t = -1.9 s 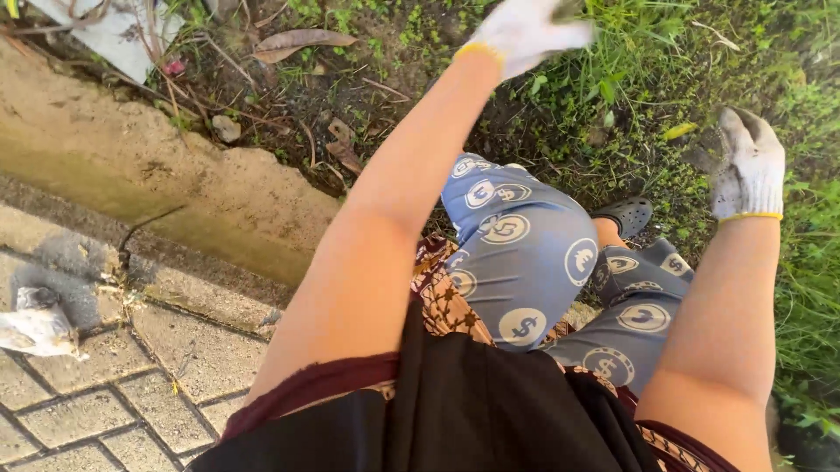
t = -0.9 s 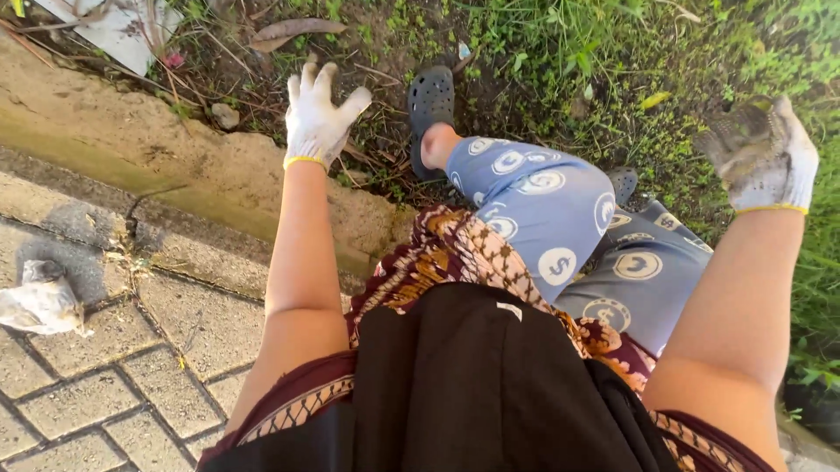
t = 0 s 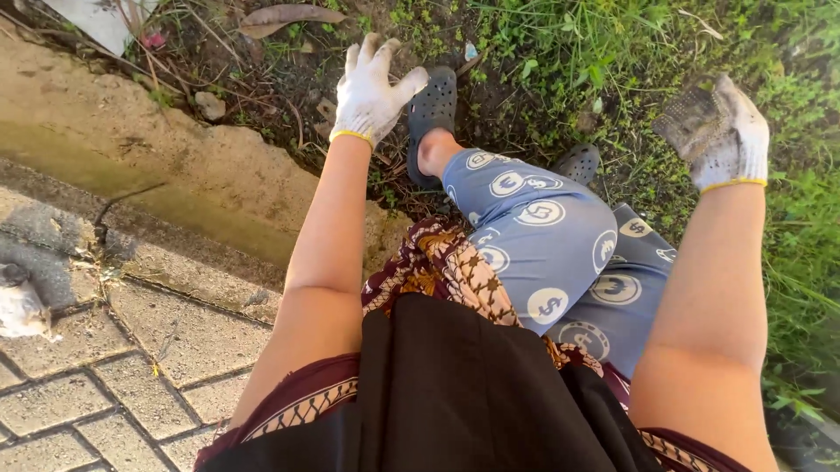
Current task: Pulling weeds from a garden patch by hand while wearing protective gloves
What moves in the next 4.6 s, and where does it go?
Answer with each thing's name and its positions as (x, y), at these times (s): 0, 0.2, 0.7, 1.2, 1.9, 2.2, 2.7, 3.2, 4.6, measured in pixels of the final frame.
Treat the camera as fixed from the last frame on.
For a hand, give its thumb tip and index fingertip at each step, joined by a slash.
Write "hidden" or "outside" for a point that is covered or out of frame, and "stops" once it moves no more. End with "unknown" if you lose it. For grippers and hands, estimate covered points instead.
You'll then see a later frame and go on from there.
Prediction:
left hand: (423, 75)/(401, 46) (430, 62)/(409, 37) (487, 63)/(467, 45) outside outside outside outside outside outside
right hand: (717, 80)/(719, 76) (719, 66)/(721, 67) (683, 32)/(681, 36) (641, 6)/(641, 8) outside outside outside outside outside

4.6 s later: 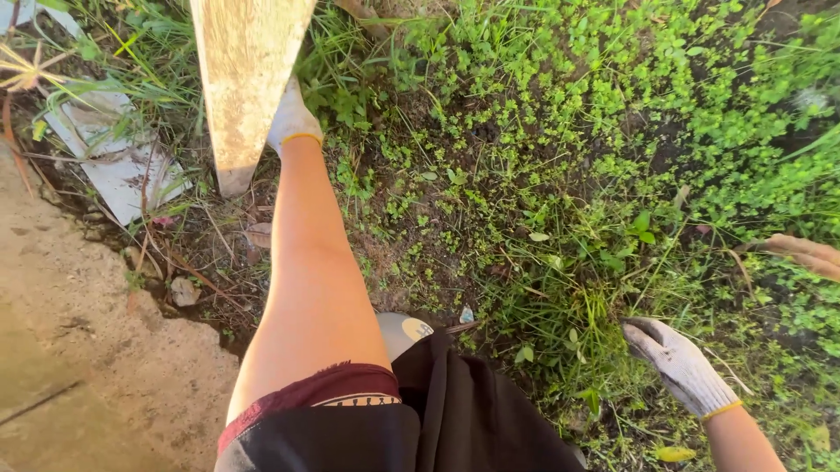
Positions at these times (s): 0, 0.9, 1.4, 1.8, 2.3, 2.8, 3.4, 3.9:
small tuft of green weeds: (302, 87) (318, 115) (416, 120) hidden hidden hidden hidden hidden
small sprig of leafy weeds: hidden hidden hidden hidden hidden (497, 37) (497, 37) (483, 51)
left hand: (298, 133)/(289, 81) (312, 128)/(320, 137) (396, 132)/(421, 113) (549, 232)/(560, 148) (499, 191)/(494, 135) (521, 119)/(515, 82) (514, 71)/(487, 44) (475, 65)/(463, 77)
right hand: (625, 327)/(624, 319) (612, 312)/(610, 304) (615, 315)/(616, 300) (638, 338)/(638, 320) (637, 325)/(639, 307) (624, 332)/(621, 324) (626, 384)/(624, 383) (642, 377)/(638, 379)

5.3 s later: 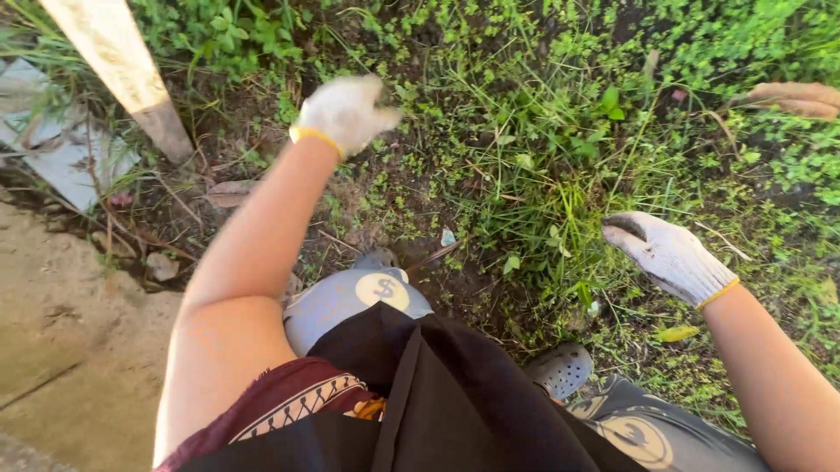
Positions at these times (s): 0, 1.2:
left hand: (404, 116)/(384, 97) (472, 131)/(470, 102)
right hand: (606, 230)/(609, 219) (582, 233)/(584, 224)

